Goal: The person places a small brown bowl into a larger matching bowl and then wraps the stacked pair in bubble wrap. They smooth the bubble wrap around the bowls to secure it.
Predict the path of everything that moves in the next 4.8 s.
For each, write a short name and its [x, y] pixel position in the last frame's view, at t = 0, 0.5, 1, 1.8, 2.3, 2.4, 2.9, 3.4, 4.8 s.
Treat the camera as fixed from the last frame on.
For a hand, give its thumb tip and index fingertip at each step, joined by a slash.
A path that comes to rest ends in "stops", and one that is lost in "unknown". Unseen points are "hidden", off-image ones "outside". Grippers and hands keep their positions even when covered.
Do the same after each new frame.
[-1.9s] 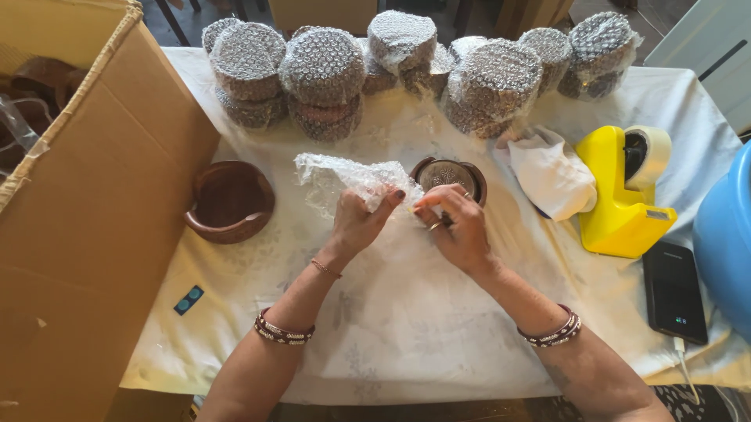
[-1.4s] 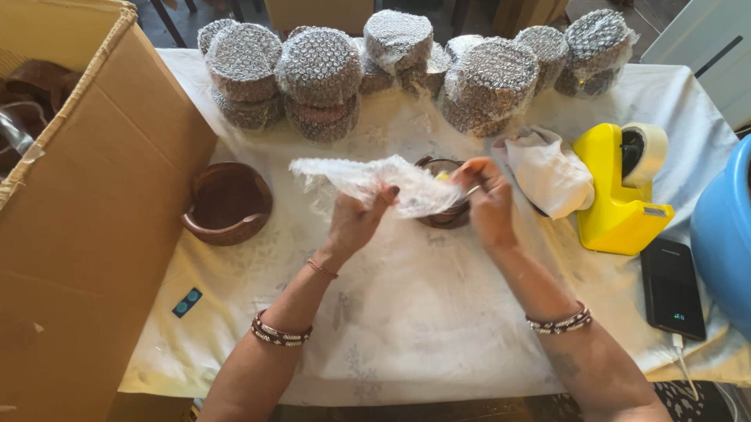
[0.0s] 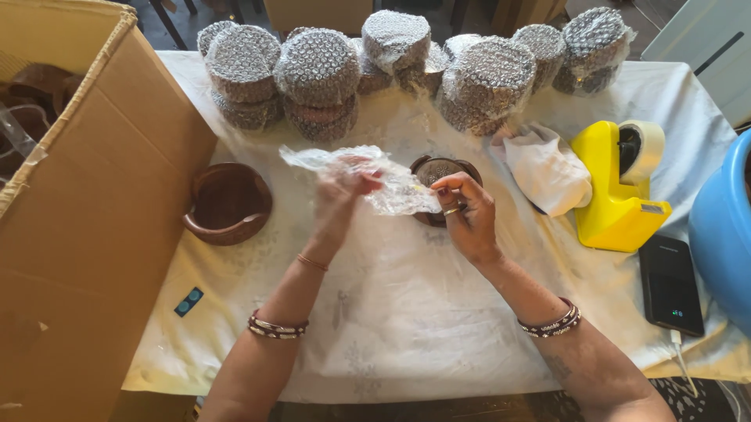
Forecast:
clear bubble wrap sheet: [366, 179] [363, 170] [363, 175] [372, 183] [367, 179] [369, 177] [375, 181] [372, 176] [422, 167]
left hand: [362, 173]/[368, 166] [393, 196]/[390, 190] [394, 196]/[388, 190] [376, 184]/[370, 179] [389, 192]/[375, 182] [390, 191]/[378, 187] [400, 209]/[396, 189] [391, 191]/[391, 185] [356, 172]/[349, 156]
right hand: [441, 190]/[437, 189] [421, 212]/[413, 211] [407, 216]/[416, 195] [423, 206]/[426, 204] [416, 210]/[418, 208] [407, 218]/[409, 215] [421, 203]/[428, 205] [414, 209]/[420, 206] [493, 151]/[485, 160]

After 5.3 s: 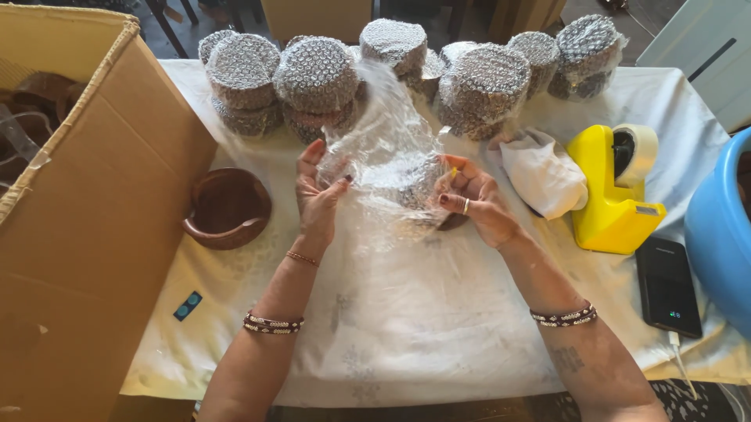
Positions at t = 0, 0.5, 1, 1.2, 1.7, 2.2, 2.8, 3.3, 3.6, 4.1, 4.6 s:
clear bubble wrap sheet: [385, 162] [386, 157] [345, 153] [337, 150] [365, 183] [345, 164] [373, 170] [379, 180] [374, 207] stops
brown wooden bowl with carved round insert: [437, 196] [437, 196] [437, 196] [437, 196] [437, 196] [437, 196] [486, 173] stops
left hand: [346, 179]/[321, 140] [332, 166]/[341, 168] [304, 160]/[296, 139] [324, 163]/[292, 140] [346, 172]/[349, 194] [313, 165]/[338, 161] [382, 192]/[411, 190] [337, 180]/[334, 169] [296, 169]/[250, 139] [388, 222]/[370, 180] [369, 198]/[361, 199]
right hand: [442, 196]/[440, 162] [469, 181]/[464, 160] [452, 210]/[422, 171] [448, 212]/[406, 187] [433, 191]/[432, 185] [407, 233]/[410, 178] [425, 213]/[432, 163] [450, 208]/[433, 202] [414, 247]/[413, 242] [418, 211]/[429, 214] [423, 205]/[427, 198]

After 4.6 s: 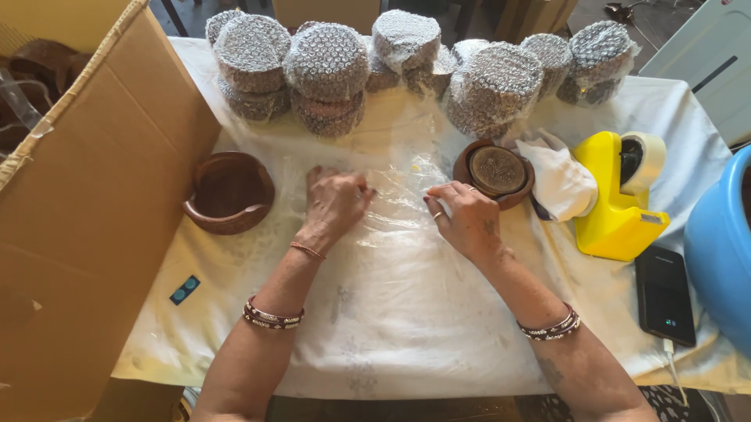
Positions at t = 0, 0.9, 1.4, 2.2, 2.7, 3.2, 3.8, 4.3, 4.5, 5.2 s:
clear bubble wrap sheet: [385, 202] [391, 213] [408, 215] [407, 213] [410, 211] [404, 218] [404, 221] [422, 197] [426, 198] [393, 181]
left hand: [374, 191]/[366, 192] [383, 194]/[383, 186] [386, 212]/[414, 211] [396, 190]/[385, 186] [392, 182]/[377, 182] [403, 201]/[394, 152] [405, 197]/[403, 190] [357, 165]/[339, 148] [362, 185]/[358, 161] [380, 181]/[379, 149]
right hand: [428, 201]/[432, 195] [427, 200]/[428, 188] [451, 181]/[455, 156] [469, 173]/[472, 171] [484, 156]/[487, 165] [457, 191]/[449, 174] [454, 190]/[451, 180] [500, 151]/[503, 150] [501, 152]/[503, 151] [451, 185]/[455, 179]

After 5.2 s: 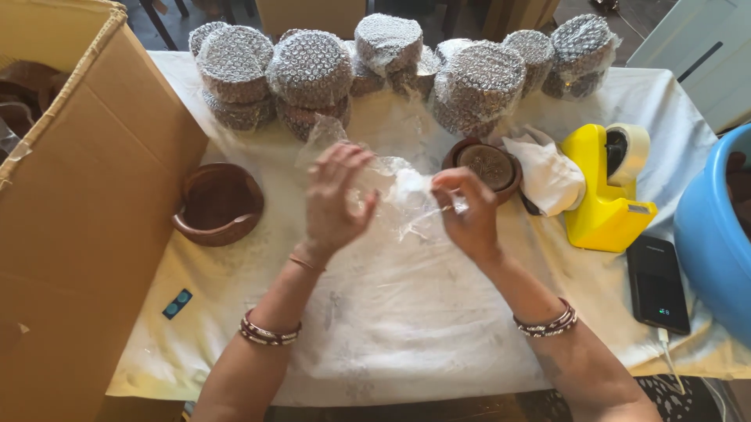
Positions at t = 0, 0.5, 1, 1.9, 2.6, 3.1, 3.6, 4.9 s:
clear bubble wrap sheet: [381, 185] [362, 180] [346, 171] [328, 176] [319, 175] [327, 182] [393, 167] [389, 185]
left hand: [369, 185]/[365, 154] [375, 209]/[397, 188] [377, 202]/[386, 198] [372, 196]/[373, 195] [376, 203]/[376, 204] [370, 204]/[374, 187] [401, 224]/[403, 209] [407, 244]/[419, 194]
right hand: [440, 186]/[443, 180] [421, 212]/[422, 209] [404, 216]/[405, 209] [391, 225]/[400, 212] [395, 225]/[403, 224] [401, 217]/[407, 200] [461, 168]/[465, 166] [491, 159]/[493, 154]

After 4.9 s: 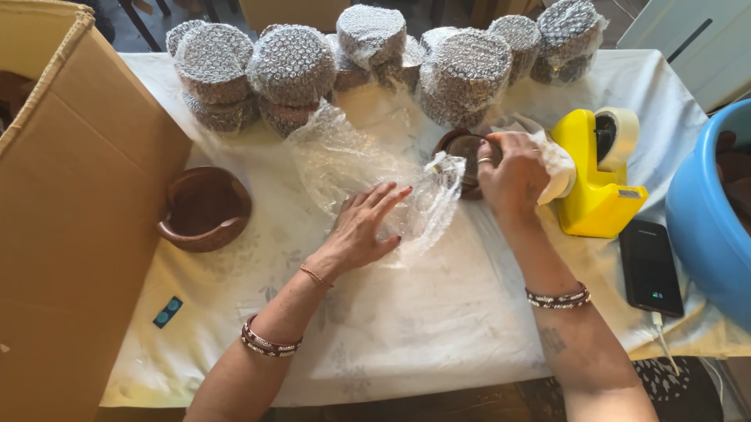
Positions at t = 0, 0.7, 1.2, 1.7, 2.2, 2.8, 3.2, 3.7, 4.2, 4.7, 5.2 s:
clear bubble wrap sheet: [375, 182] [355, 185] [355, 186] [360, 190] [362, 201] [367, 208] [364, 205] [352, 202] [368, 197] [368, 181] [364, 177]
brown wooden bowl with carved round insert: [468, 162] [421, 183] [431, 171] [452, 143] [419, 170] [435, 152] [423, 166] [396, 186] [387, 204] [384, 222] [384, 225]
left hand: [397, 240]/[406, 189] [396, 231]/[383, 177] [394, 228]/[380, 178] [399, 226]/[399, 193] [409, 257]/[425, 237] [427, 291]/[445, 236] [399, 255]/[437, 238] [405, 257]/[438, 253] [343, 184]/[341, 170] [338, 216]/[338, 194] [324, 187]/[336, 142]
right hand: [478, 150]/[480, 145] [436, 173]/[451, 161] [450, 168]/[452, 156] [482, 153]/[490, 124] [438, 170]/[448, 143] [461, 160]/[483, 123] [435, 174]/[455, 134] [414, 201]/[431, 154] [408, 221]/[386, 197] [384, 266]/[373, 227] [379, 256]/[382, 232]

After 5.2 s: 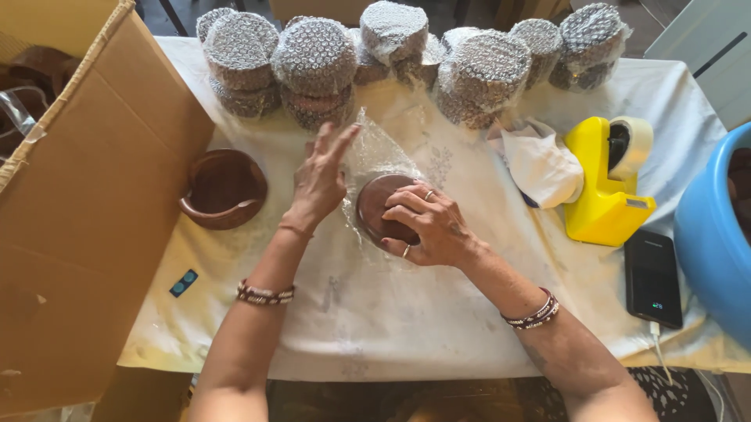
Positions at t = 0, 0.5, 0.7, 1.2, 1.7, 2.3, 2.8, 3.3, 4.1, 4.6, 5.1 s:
clear bubble wrap sheet: [378, 164] [400, 174] [395, 195] [385, 202] [377, 205] [386, 207] [396, 208] [387, 204] [395, 206] stops
left hand: [338, 171]/[353, 127] [390, 167]/[380, 171] [414, 229]/[399, 227] [385, 252]/[391, 241] [355, 232]/[348, 235] [397, 226]/[393, 188] [413, 239]/[409, 197] [413, 237]/[408, 198] [395, 213]/[390, 180] [395, 215]/[397, 186] [394, 216]/[397, 198]
right hand: [385, 241]/[391, 217] [387, 243]/[404, 211] [410, 223]/[434, 193] [399, 234]/[394, 212] [405, 244]/[378, 217] [410, 242]/[395, 213] [449, 228]/[444, 212] [414, 221]/[412, 212] [432, 211]/[422, 157] [415, 201]/[414, 194] [428, 188]/[424, 176]

